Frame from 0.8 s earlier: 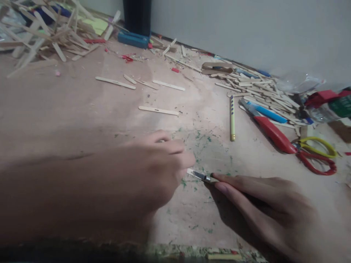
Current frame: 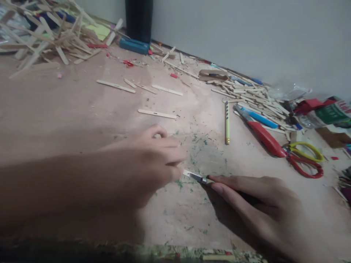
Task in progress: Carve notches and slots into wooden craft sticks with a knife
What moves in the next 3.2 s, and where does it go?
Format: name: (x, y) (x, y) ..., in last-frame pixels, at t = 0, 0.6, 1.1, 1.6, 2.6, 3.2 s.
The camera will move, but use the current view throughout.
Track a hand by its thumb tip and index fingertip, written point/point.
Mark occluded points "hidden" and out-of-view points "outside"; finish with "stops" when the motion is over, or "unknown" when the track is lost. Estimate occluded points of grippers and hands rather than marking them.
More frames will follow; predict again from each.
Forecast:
left hand: (154, 172)/(163, 185) (162, 172)/(161, 182) (173, 173)/(164, 179) (168, 175)/(165, 178) (158, 175)/(154, 185) (171, 174)/(162, 181)
right hand: (213, 181)/(201, 188) (214, 185)/(203, 183) (208, 186)/(202, 181) (210, 180)/(203, 189) (212, 182)/(201, 176) (209, 178)/(206, 194)

